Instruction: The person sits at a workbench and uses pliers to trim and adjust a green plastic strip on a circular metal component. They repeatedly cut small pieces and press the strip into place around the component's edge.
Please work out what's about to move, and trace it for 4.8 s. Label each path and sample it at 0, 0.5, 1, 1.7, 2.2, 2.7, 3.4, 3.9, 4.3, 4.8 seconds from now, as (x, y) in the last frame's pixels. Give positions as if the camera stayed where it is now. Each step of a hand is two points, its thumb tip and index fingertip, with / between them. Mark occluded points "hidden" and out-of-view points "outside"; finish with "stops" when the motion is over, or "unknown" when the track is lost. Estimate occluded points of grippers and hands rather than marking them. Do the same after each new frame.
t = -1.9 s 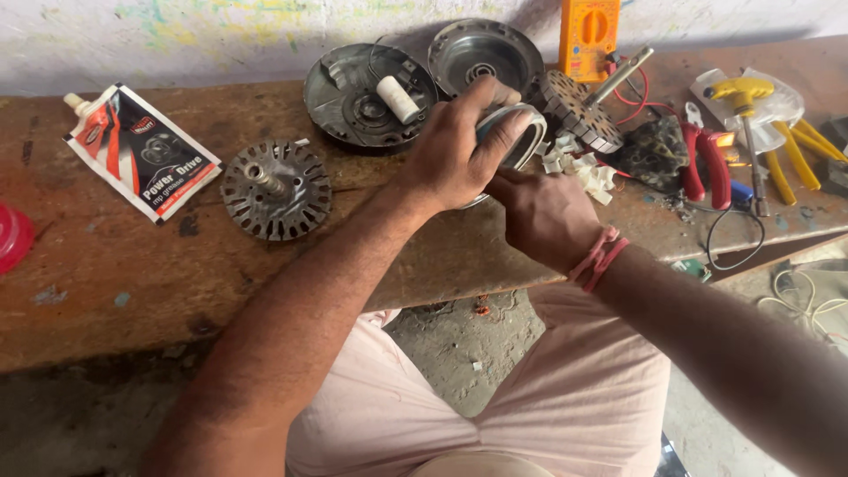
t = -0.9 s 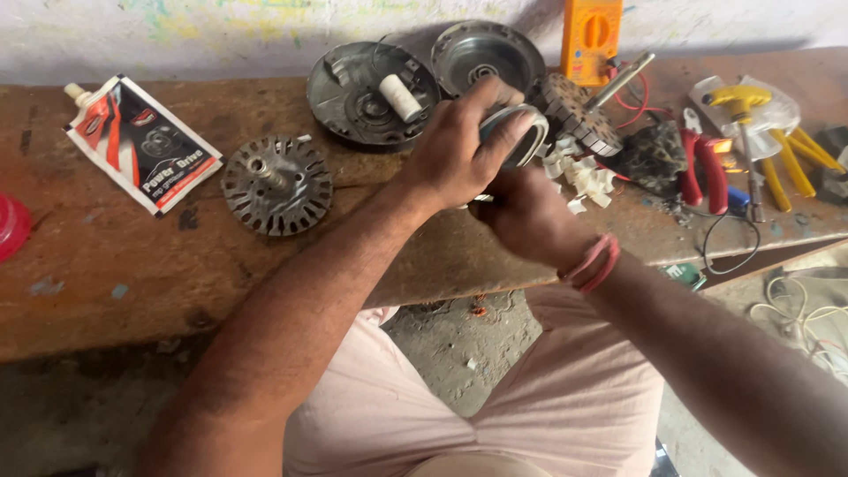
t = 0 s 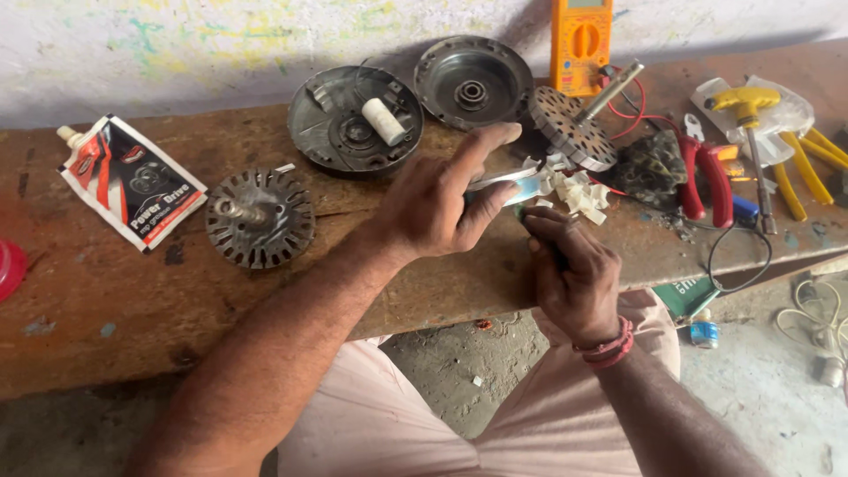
metal rotor ring with blue band: (504, 187) (468, 172) (490, 222) (501, 200) (489, 177) (477, 179) (480, 172) stops
small green strip: (529, 209) (529, 217) (526, 221) (530, 221) (516, 219) hidden hidden hidden hidden (464, 228)
left hand: (518, 187)/(509, 122) (485, 118)/(481, 97) (468, 184)/(465, 183) (485, 197)/(469, 207) (475, 160)/(464, 172) (446, 157)/(467, 162) (457, 163)/(474, 159) (461, 148)/(459, 167) (459, 146)/(457, 170) (462, 151)/(457, 176)
right hand: (541, 237)/(533, 220) (545, 241)/(541, 225) (541, 244)/(537, 226) (538, 238)/(531, 214) (532, 246)/(520, 222) (496, 230)/(474, 197) (494, 238)/(475, 209) (484, 235)/(467, 217) (481, 236)/(462, 215) (458, 234)/(442, 216)

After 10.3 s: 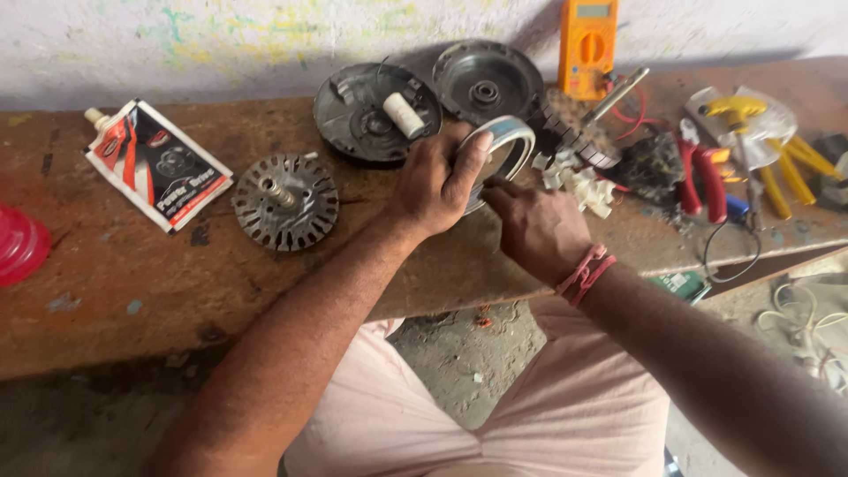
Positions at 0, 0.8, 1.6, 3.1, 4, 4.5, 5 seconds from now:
metal rotor ring with blue band: (494, 160) (494, 159) (497, 159) (513, 188) (494, 148) (494, 156) (490, 155)
left hand: (484, 137)/(478, 161) (479, 142)/(477, 160) (485, 138)/(475, 162) (530, 215)/(488, 211) (497, 122)/(471, 152) (506, 103)/(471, 146) (505, 107)/(471, 149)
right hand: (505, 213)/(484, 196) (501, 218)/(475, 202) (486, 220)/(466, 206) (590, 212)/(588, 202) (573, 216)/(576, 204) (544, 234)/(523, 202) (472, 215)/(454, 197)

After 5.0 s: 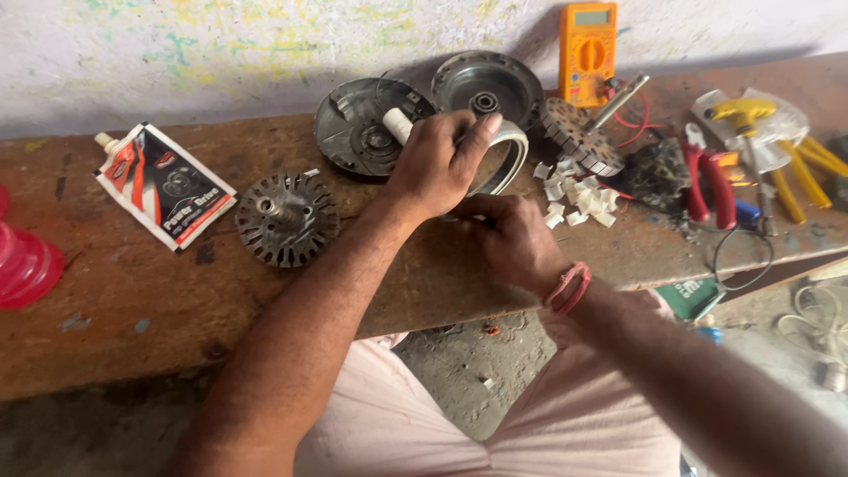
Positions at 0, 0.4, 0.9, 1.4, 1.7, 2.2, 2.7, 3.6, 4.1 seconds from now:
metal rotor ring with blue band: (485, 166) (481, 165) (478, 170) (479, 175) (476, 177) (504, 164) (500, 160) (486, 167) (488, 168)
left hand: (495, 120)/(467, 160) (499, 121)/(481, 155) (492, 127)/(483, 157) (495, 140)/(479, 172) (487, 137)/(470, 168) (516, 128)/(488, 162) (507, 129)/(493, 158) (494, 135)/(478, 169) (494, 136)/(476, 171)
right hand: (471, 223)/(453, 207) (495, 221)/(472, 199) (497, 216)/(479, 191) (493, 221)/(477, 198) (496, 225)/(480, 202) (478, 231)/(463, 212) (479, 233)/(463, 218) (474, 236)/(454, 219) (462, 237)/(448, 218)

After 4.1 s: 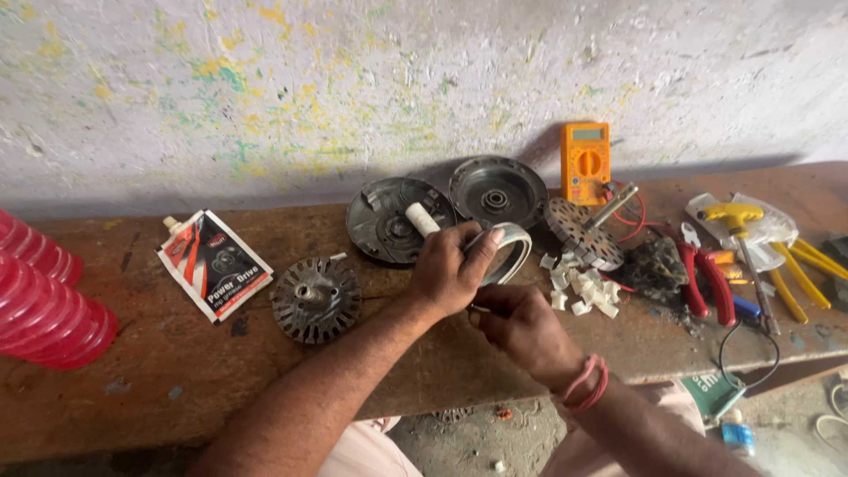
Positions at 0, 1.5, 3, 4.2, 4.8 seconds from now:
left hand: (499, 233)/(484, 260) (494, 232)/(481, 258) (490, 233)/(472, 263) (488, 231)/(467, 260) (473, 260)/(467, 235)
right hand: (473, 318)/(460, 300) (504, 304)/(486, 287) (469, 312)/(456, 294) (497, 306)/(477, 280) (468, 312)/(458, 292)

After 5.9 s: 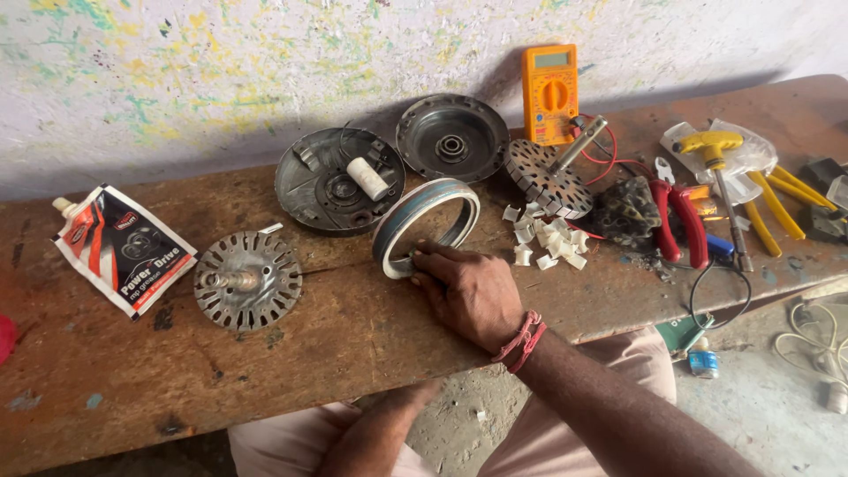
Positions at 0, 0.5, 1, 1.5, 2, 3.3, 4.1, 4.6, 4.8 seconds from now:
metal rotor ring with blue band: (427, 228) (430, 226) (425, 213) (430, 208) (435, 212) (439, 221) (437, 217) (431, 221) (427, 223)
left hand: (451, 382)/(442, 372) (529, 449)/(524, 438) outside (420, 219)/(402, 163) (425, 228)/(408, 171) (429, 222)/(436, 167) (450, 195)/(463, 160) (436, 205)/(448, 167) (437, 202)/(449, 167)
right hand: (421, 278)/(417, 260) (421, 275)/(419, 257) (422, 272)/(417, 254) (438, 263)/(429, 247) (443, 256)/(430, 236) (445, 259)/(432, 240) (462, 280)/(441, 238) (438, 273)/(419, 263) (458, 262)/(437, 248)

